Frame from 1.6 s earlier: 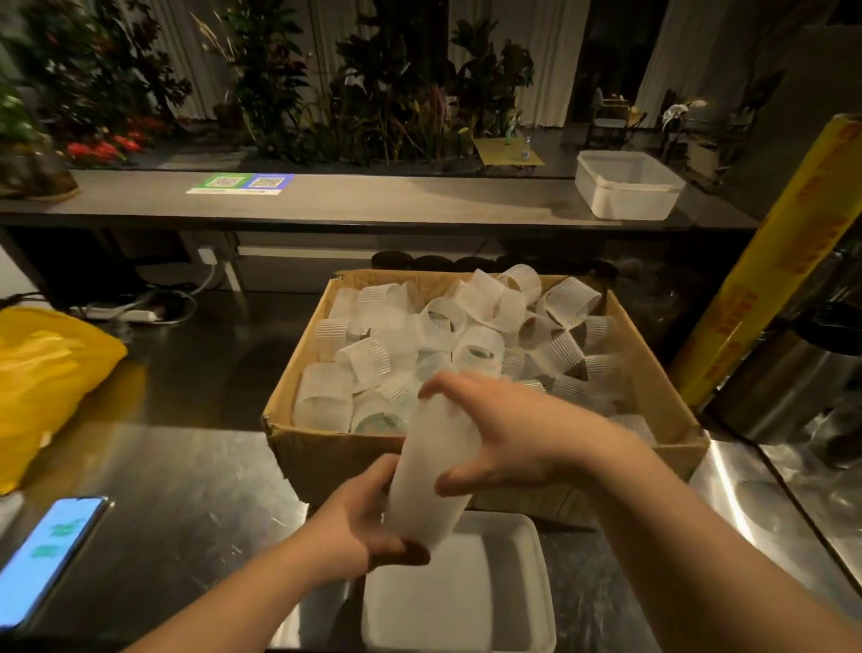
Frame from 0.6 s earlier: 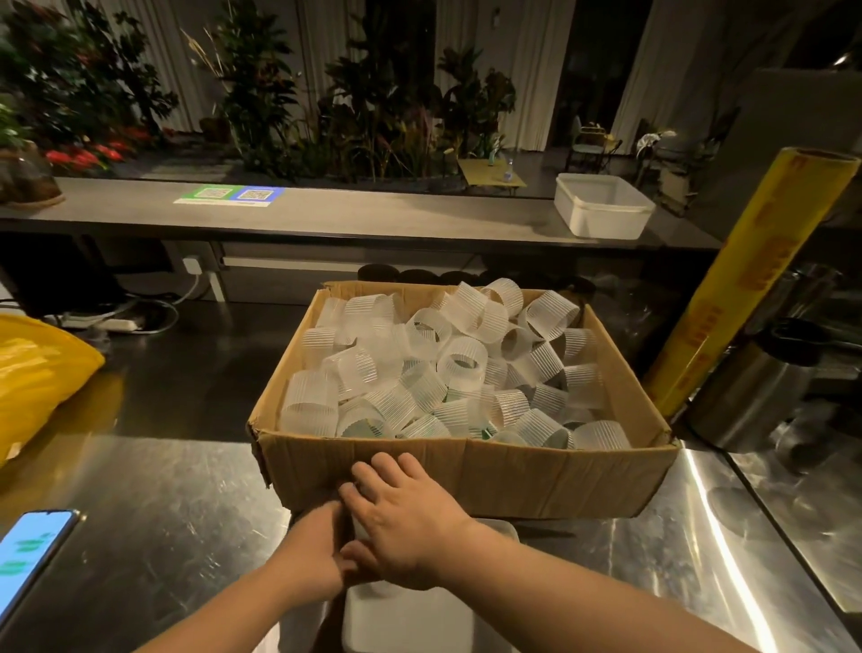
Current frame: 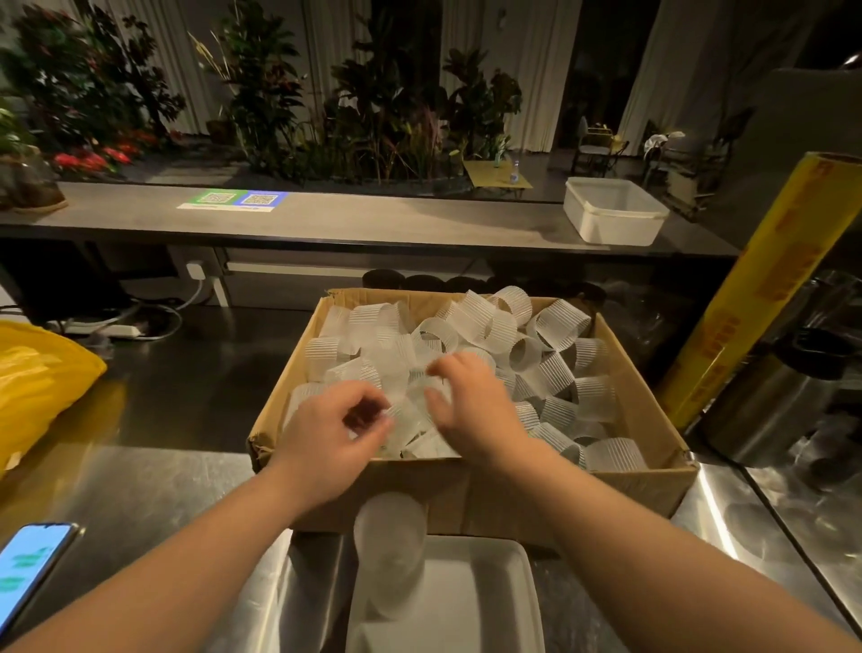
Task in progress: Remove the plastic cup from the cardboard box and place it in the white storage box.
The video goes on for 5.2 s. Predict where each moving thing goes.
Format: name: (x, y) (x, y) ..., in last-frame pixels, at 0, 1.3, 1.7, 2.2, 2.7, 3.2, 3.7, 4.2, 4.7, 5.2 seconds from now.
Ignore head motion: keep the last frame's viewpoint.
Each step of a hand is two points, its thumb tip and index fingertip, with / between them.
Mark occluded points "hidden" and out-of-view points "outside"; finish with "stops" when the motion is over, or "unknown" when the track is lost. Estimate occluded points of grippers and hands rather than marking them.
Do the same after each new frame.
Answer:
stack of ribbed plastic cups: hidden (443, 378) (435, 379) (383, 350) (424, 373) (445, 377) (440, 386) (437, 384) (446, 393) (416, 365)
ribbed clear plastic cup: (474, 364) (504, 354) hidden hidden hidden hidden hidden hidden hidden hidden
ribbed clear plastic cup: hidden hidden hidden hidden (490, 341) (456, 358) hidden hidden hidden hidden
left hand: (392, 422)/(392, 413) (467, 403)/(439, 348) (461, 402)/(436, 338) (414, 358)/(356, 327) (445, 396)/(412, 340) (457, 408)/(426, 338) (454, 407)/(432, 339) (452, 403)/(426, 340) (453, 420)/(444, 350) (434, 383)/(392, 330)
right hand: (426, 384)/(426, 370) (513, 345)/(504, 328) (445, 363)/(443, 347) (419, 408)/(418, 366) (485, 352)/(494, 358) (458, 383)/(456, 341) (461, 368)/(471, 343) (496, 376)/(502, 380) (455, 374)/(455, 354) (441, 447)/(438, 446)

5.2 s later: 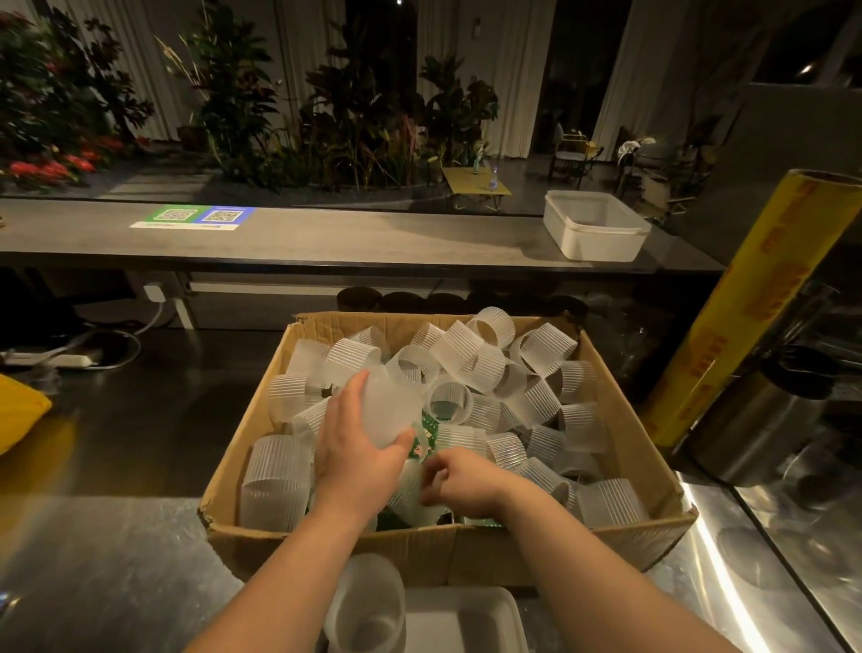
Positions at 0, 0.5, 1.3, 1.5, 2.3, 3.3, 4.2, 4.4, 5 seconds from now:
stack of ribbed plastic cups: (391, 405) (406, 417) (433, 438) (444, 445) (421, 427) (427, 428) (423, 427) (426, 431) (437, 437)
ribbed clear plastic cup: (418, 495) (488, 396) (468, 426) hidden hidden hidden hidden hidden hidden
ribbed clear plastic cup: hidden hidden hidden hidden hidden hidden (525, 411) (530, 402) (450, 418)
left hand: (411, 425)/(364, 368) (423, 441)/(385, 374) (430, 475)/(425, 398) (437, 483)/(437, 402) (429, 455)/(403, 383) (424, 467)/(406, 386) (430, 458)/(404, 382) (432, 460)/(409, 383) (434, 472)/(425, 389)
right hand: (421, 493)/(418, 491) (487, 388)/(472, 400) (465, 447)/(433, 435) (459, 455)/(437, 443) (473, 520)/(470, 492) (446, 415)/(433, 415) (542, 402)/(553, 386) (556, 404)/(551, 394) (457, 406)/(451, 405)

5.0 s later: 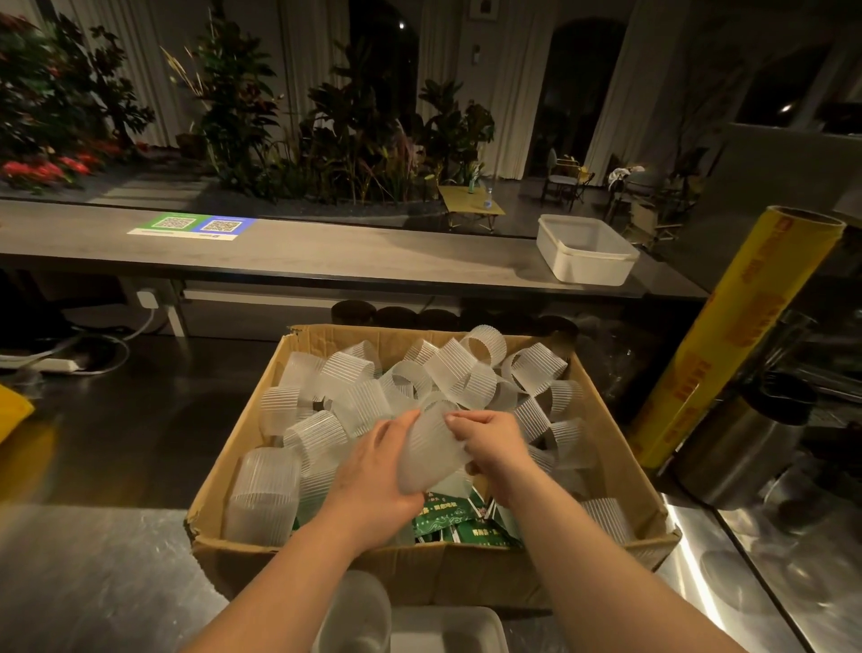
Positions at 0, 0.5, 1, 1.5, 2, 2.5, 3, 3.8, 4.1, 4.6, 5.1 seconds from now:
stack of ribbed plastic cups: (428, 452) (417, 441) (420, 450) (428, 458) (401, 419) (382, 414) (390, 418) (423, 447) (425, 447) (426, 455) (436, 465)
ribbed clear plastic cup: (451, 470) (451, 470) (485, 419) (446, 441) hidden hidden hidden hidden hidden hidden hidden
ribbed clear plastic cup: hidden hidden hidden hidden (395, 523) (397, 523) (463, 440) hidden hidden hidden hidden
ribbed clear plastic cup: hidden hidden (519, 512) (519, 512) (519, 512) (519, 512) (519, 512) (519, 512) (515, 528) (506, 456) hidden
left hand: (424, 488)/(418, 404) (417, 472)/(400, 395) (409, 481)/(408, 403) (407, 493)/(424, 408) (404, 457)/(375, 381) (395, 449)/(352, 377) (398, 456)/(360, 381) (421, 489)/(406, 404) (422, 488)/(405, 403) (420, 497)/(415, 410) (407, 506)/(426, 420)
right hand: (449, 422)/(442, 421) (459, 451)/(476, 464) (482, 424)/(488, 413) (447, 442)/(451, 456) (483, 415)/(482, 407) (389, 531)/(421, 514) (456, 448)/(471, 445) (499, 459)/(511, 438) (481, 527)/(502, 490) (489, 451)/(498, 418) (445, 422)/(440, 408)

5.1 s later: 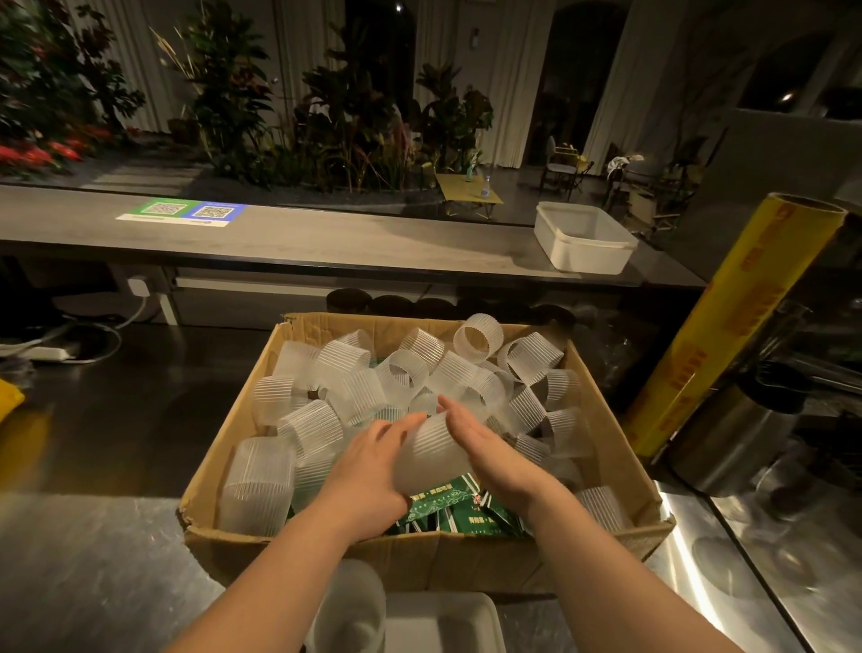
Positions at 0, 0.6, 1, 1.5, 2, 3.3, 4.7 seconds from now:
stack of ribbed plastic cups: (431, 454) (429, 448) (430, 448) (429, 455) (440, 463) (438, 451) (427, 437)
ribbed clear plastic cup: hidden hidden (511, 453) (469, 444) hidden hidden hidden
left hand: (402, 494)/(421, 409) (418, 490)/(416, 408) (417, 490)/(418, 408) (410, 497)/(421, 414) (414, 507)/(428, 422) (424, 496)/(428, 412) (414, 478)/(407, 400)
right hand: (440, 411)/(435, 397) (547, 519)/(540, 485) (507, 458)/(512, 436) (466, 420)/(457, 407) (450, 413)/(445, 395) (516, 432)/(495, 432) (493, 431)/(532, 373)

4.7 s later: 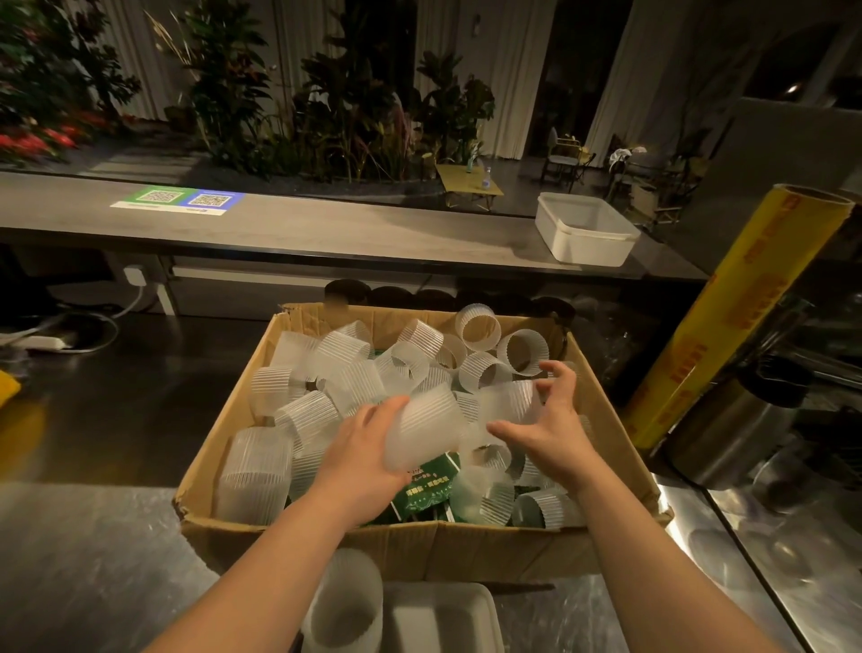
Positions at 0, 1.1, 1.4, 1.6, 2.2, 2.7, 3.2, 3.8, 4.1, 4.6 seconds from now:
stack of ribbed plastic cups: (426, 428) (423, 421) (434, 430) (444, 432) (429, 424) (432, 427) (439, 432) stops
ribbed clear plastic cup: hidden (484, 422) (511, 397) (490, 411) hidden hidden hidden hidden hidden hidden
ribbed clear plastic cup: hidden (510, 510) (510, 510) (510, 510) (511, 510) (498, 448) (484, 417) hidden hidden hidden
right hand: (491, 423)/(532, 364) (493, 410)/(493, 401) (522, 388)/(513, 392) (498, 395)/(488, 406) (493, 499)/(519, 472) (494, 467)/(510, 416) (482, 415)/(486, 376) (491, 387)/(478, 387) (502, 457)/(509, 417) (500, 393)/(522, 410)

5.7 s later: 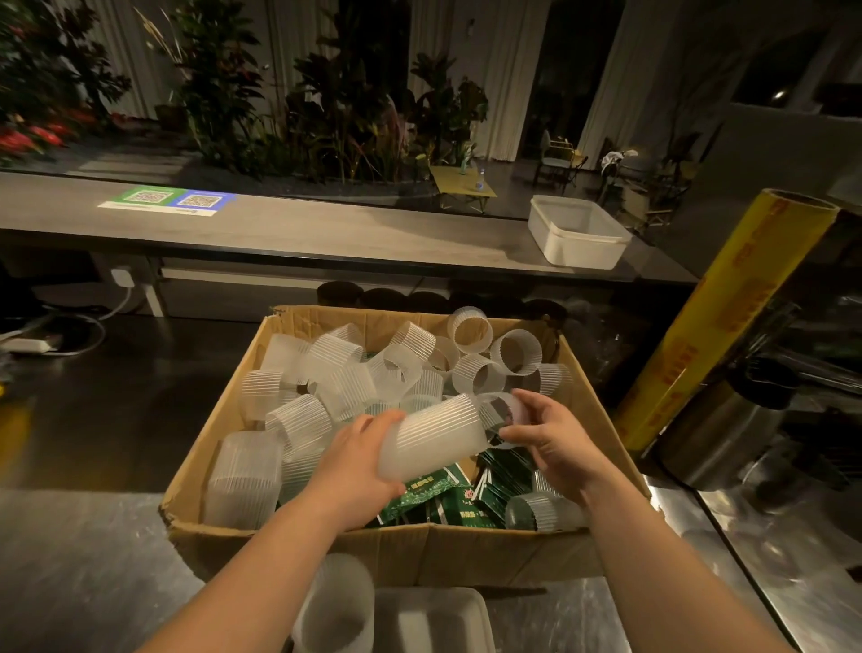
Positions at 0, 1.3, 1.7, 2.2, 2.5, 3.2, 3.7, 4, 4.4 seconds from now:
stack of ribbed plastic cups: (432, 438) (434, 442) (434, 443) (439, 448) (439, 452) (440, 448) (439, 447) (440, 447) (448, 448)
ribbed clear plastic cup: (532, 513) (529, 514) (502, 514) (519, 430) (507, 434) hidden hidden hidden hidden
ribbed clear plastic cup: hidden hidden hidden (557, 495) (557, 495) (557, 495) (550, 480) (538, 428) (531, 431)
left hand: (406, 482)/(404, 407) (406, 485)/(405, 411) (408, 487)/(405, 412) (407, 487)/(410, 413) (405, 489)/(412, 415) (408, 487)/(410, 416) (407, 487)/(408, 415) (408, 485)/(407, 413) (416, 490)/(425, 418)
right hand: (500, 445)/(508, 399) (511, 518)/(508, 475) (493, 520)/(500, 502) (499, 463)/(505, 402) (505, 420)/(495, 402) (528, 387)/(518, 388) (538, 492)/(528, 450) (547, 410)/(533, 406) (509, 432)/(497, 434)

